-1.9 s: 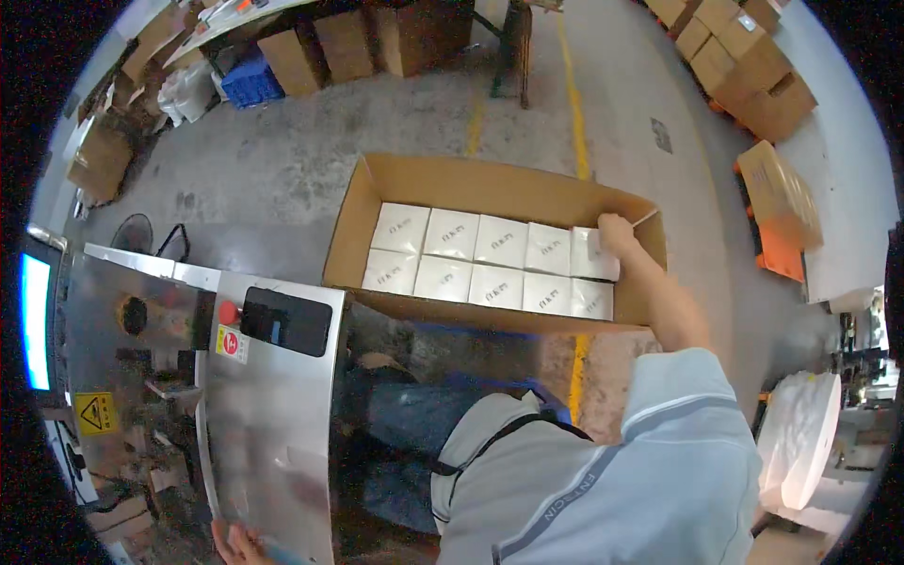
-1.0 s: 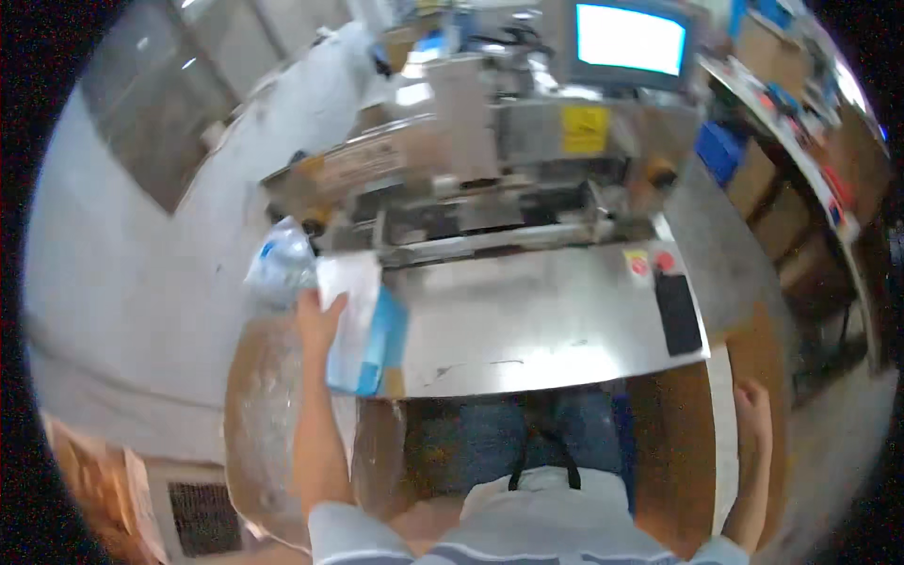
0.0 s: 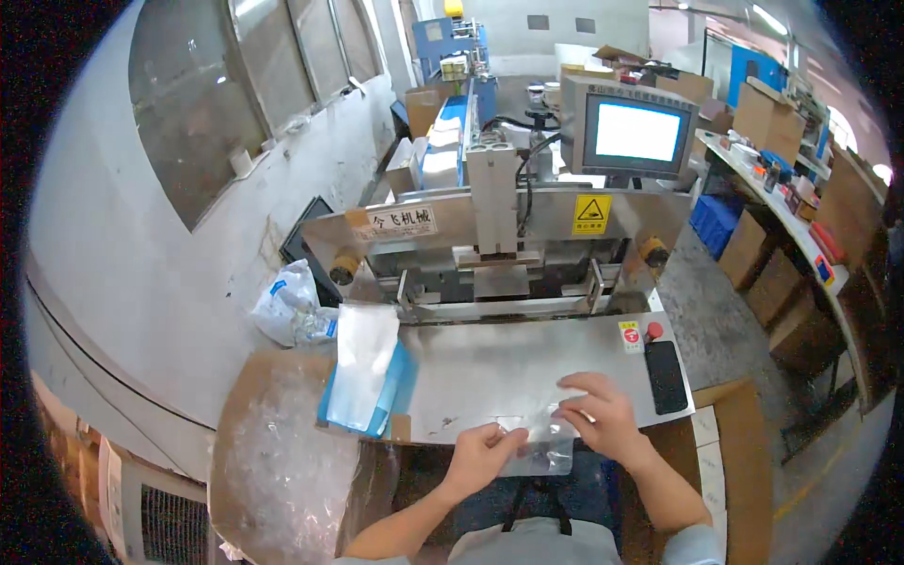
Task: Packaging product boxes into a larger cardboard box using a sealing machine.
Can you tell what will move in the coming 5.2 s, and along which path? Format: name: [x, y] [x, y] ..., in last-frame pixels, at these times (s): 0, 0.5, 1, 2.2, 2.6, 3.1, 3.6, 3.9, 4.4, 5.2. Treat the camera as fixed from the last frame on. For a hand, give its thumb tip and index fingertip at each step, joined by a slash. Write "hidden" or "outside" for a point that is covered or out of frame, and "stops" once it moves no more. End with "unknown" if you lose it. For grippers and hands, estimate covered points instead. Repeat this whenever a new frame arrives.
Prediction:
white wrapped product pack: hidden hidden hidden hidden hidden [508, 332] [508, 332] [508, 330] [565, 394] [686, 435]
clear plastic bag: [537, 439] [541, 446] [515, 409] [508, 342] [507, 330] hidden hidden hidden hidden hidden
left hand: [523, 442]/[519, 442] [530, 454]/[529, 441] [496, 362]/[487, 367] [529, 408]/[506, 380] [518, 404]/[493, 380] unknown
right hand: [564, 414]/[568, 409] [567, 451]/[575, 447] [558, 363]/[558, 361] [513, 313]/[519, 290] [514, 295]/[522, 286] [520, 293]/[527, 280] [551, 351]/[556, 336] [527, 335]/[546, 321] [584, 398]/[597, 363] [687, 428]/[691, 426]

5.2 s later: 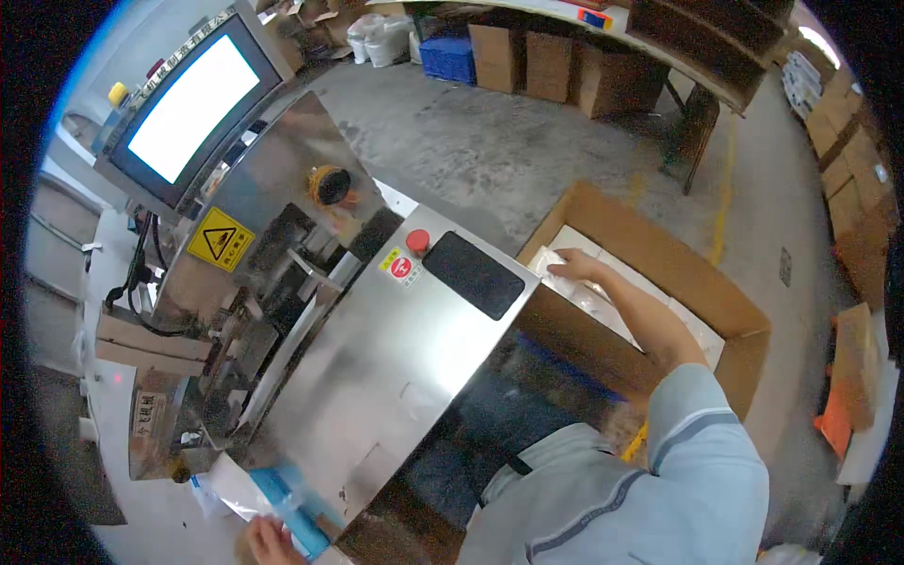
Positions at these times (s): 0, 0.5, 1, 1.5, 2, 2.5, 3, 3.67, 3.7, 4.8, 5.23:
clear plastic bag: hidden hidden [254, 510] [397, 464] [409, 456] [404, 458] [333, 402] [305, 381] [305, 379] hidden hidden
left hand: [263, 522]/[259, 513] [253, 522]/[250, 522] [227, 508]/[230, 503] [386, 480]/[387, 469] [410, 469]/[390, 447] [380, 472]/[379, 467] [285, 377]/[288, 379] [372, 419]/[343, 410] [377, 422]/[344, 413] [350, 435]/[308, 448] [349, 439]/[308, 448]
right hand: [555, 270]/[559, 260] [547, 248]/[546, 238] [557, 229]/[552, 216] [398, 441]/[403, 435] [424, 451]/[414, 441] [436, 435]/[435, 426] [321, 336]/[325, 330] [300, 355]/[280, 333] [299, 355]/[278, 334] [276, 337]/[281, 323] [324, 354]/[318, 325]

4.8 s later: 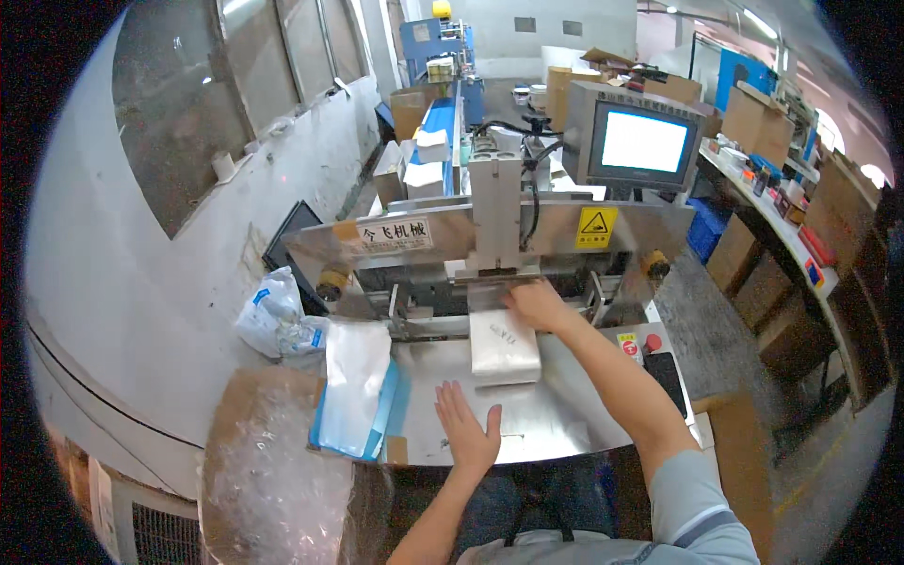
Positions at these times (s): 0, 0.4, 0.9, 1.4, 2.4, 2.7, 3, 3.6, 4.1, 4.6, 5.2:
white wrapped product pack: [504, 346] [504, 346] [500, 346] [539, 406] [710, 438] [710, 427] stops
clear plastic bag: hidden hidden hidden hidden hidden hidden hidden [363, 368] [545, 455] [548, 459] [525, 452]
left hand: [501, 410]/[458, 387] [500, 411]/[460, 387] [479, 336]/[456, 331] [459, 330]/[467, 332] [497, 363]/[494, 359] [283, 396]/[286, 393] [269, 416]/[263, 407] [341, 347]/[336, 339] [528, 451]/[526, 450] [555, 472]/[559, 450] [500, 429]/[496, 427]
right hand: [511, 303]/[519, 298] [552, 347]/[554, 327] [526, 339]/[538, 334] [556, 405]/[568, 367] [714, 438]/[719, 431] [708, 427]/[708, 421] [707, 396]/[703, 394] [697, 387]/[697, 374] [565, 433]/[568, 432] [562, 470]/[563, 464] [574, 433]/[574, 431]

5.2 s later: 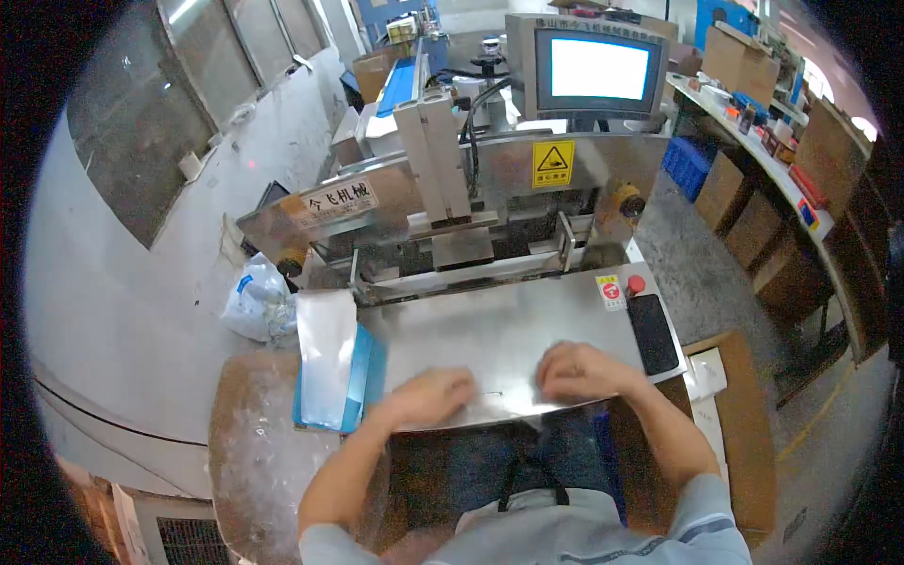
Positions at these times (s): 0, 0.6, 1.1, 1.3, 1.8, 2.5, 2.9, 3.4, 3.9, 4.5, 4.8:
white wrapped product pack: hidden hidden hidden hidden hidden [472, 306] [472, 306] [476, 329] [693, 365] [681, 417] hidden
clear plastic bag: [504, 412] [463, 301] [468, 298] [471, 300] [472, 300] hidden hidden hidden hidden hidden hidden
left hand: [476, 390]/[474, 388] [447, 259]/[446, 255] [502, 379]/[478, 353] [503, 378]/[479, 353] [493, 373]/[453, 348] [476, 370]/[429, 350] [452, 336]/[415, 319] [461, 330]/[454, 322] [435, 276]/[438, 277] [266, 364]/[266, 352] [269, 375]/[273, 371]
right hand: [552, 390]/[554, 388] [483, 267]/[485, 259] [478, 281]/[477, 255] [477, 278]/[479, 254] [477, 256]/[485, 252] [524, 291]/[526, 274] [522, 315]/[529, 299] [502, 327]/[504, 303] [711, 384]/[732, 341] [681, 425]/[686, 418] [705, 403]/[710, 394]

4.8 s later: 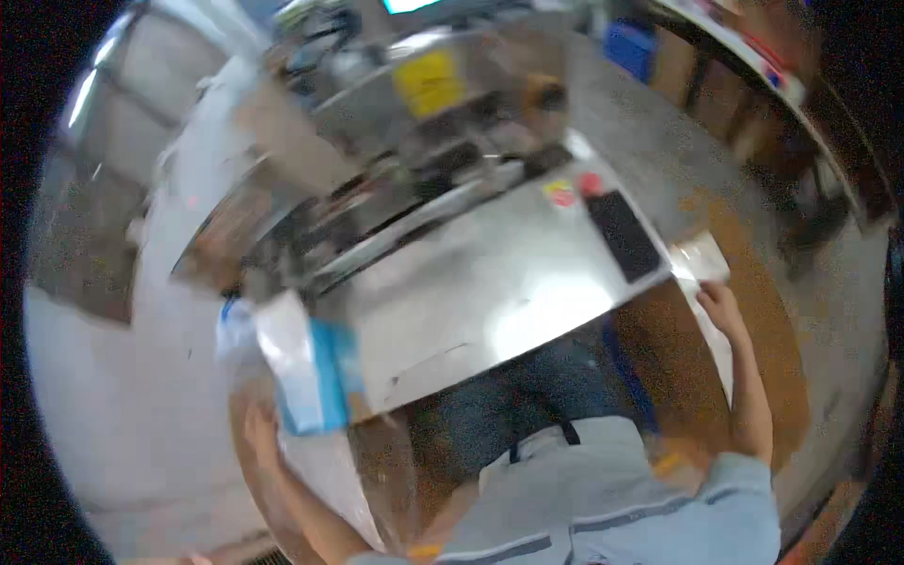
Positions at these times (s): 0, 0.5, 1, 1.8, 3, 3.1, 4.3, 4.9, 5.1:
clear plastic bag: hidden [287, 355] [482, 368] [503, 388] [403, 263] [403, 263] hidden hidden hidden
left hand: [257, 403]/[261, 396] [254, 356]/[254, 355] [459, 385]/[459, 368] [474, 389]/[468, 386] [460, 329]/[432, 313] [463, 331]/[433, 313] [433, 337]/[386, 330] [377, 301]/[360, 293] [377, 266]/[371, 264]
right hand: [702, 296]/[705, 284] [693, 264]/[691, 247] [496, 348]/[500, 341] [535, 385]/[536, 374] [410, 238]/[395, 212] [409, 238]/[395, 212] [405, 213]/[406, 195] [443, 250]/[455, 230] [418, 240]/[439, 219]

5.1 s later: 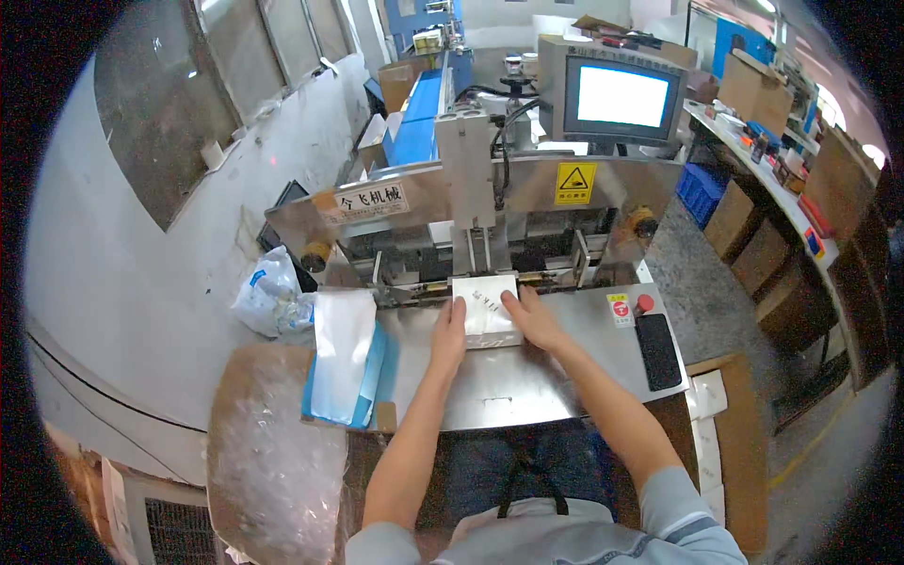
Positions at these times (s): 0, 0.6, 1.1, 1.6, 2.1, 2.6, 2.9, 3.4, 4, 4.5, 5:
white wrapped product pack: [486, 309] [555, 383] [739, 420] [715, 436] stops
clear plastic bag: hidden hidden hidden hidden hidden [351, 332] [532, 404] [519, 428] [532, 446] [490, 346] [491, 294]
left hand: [466, 301]/[453, 298] [489, 312]/[485, 307] [494, 297]/[489, 288] [331, 366]/[328, 353] [330, 345]/[317, 340] [339, 328]/[338, 322] [500, 415]/[504, 406] [499, 432]/[489, 404] [505, 437]/[503, 433] [470, 303]/[469, 306] [490, 278]/[478, 261]
right hand: [506, 296]/[522, 287] [578, 390]/[590, 341] [736, 420]/[752, 396] [711, 447]/[729, 445] [711, 391]/[715, 378] [679, 366]/[684, 339] [550, 397]/[550, 378] [546, 424]/[555, 415] [563, 441]/[562, 434] [526, 301]/[530, 305] [508, 293]/[510, 266]

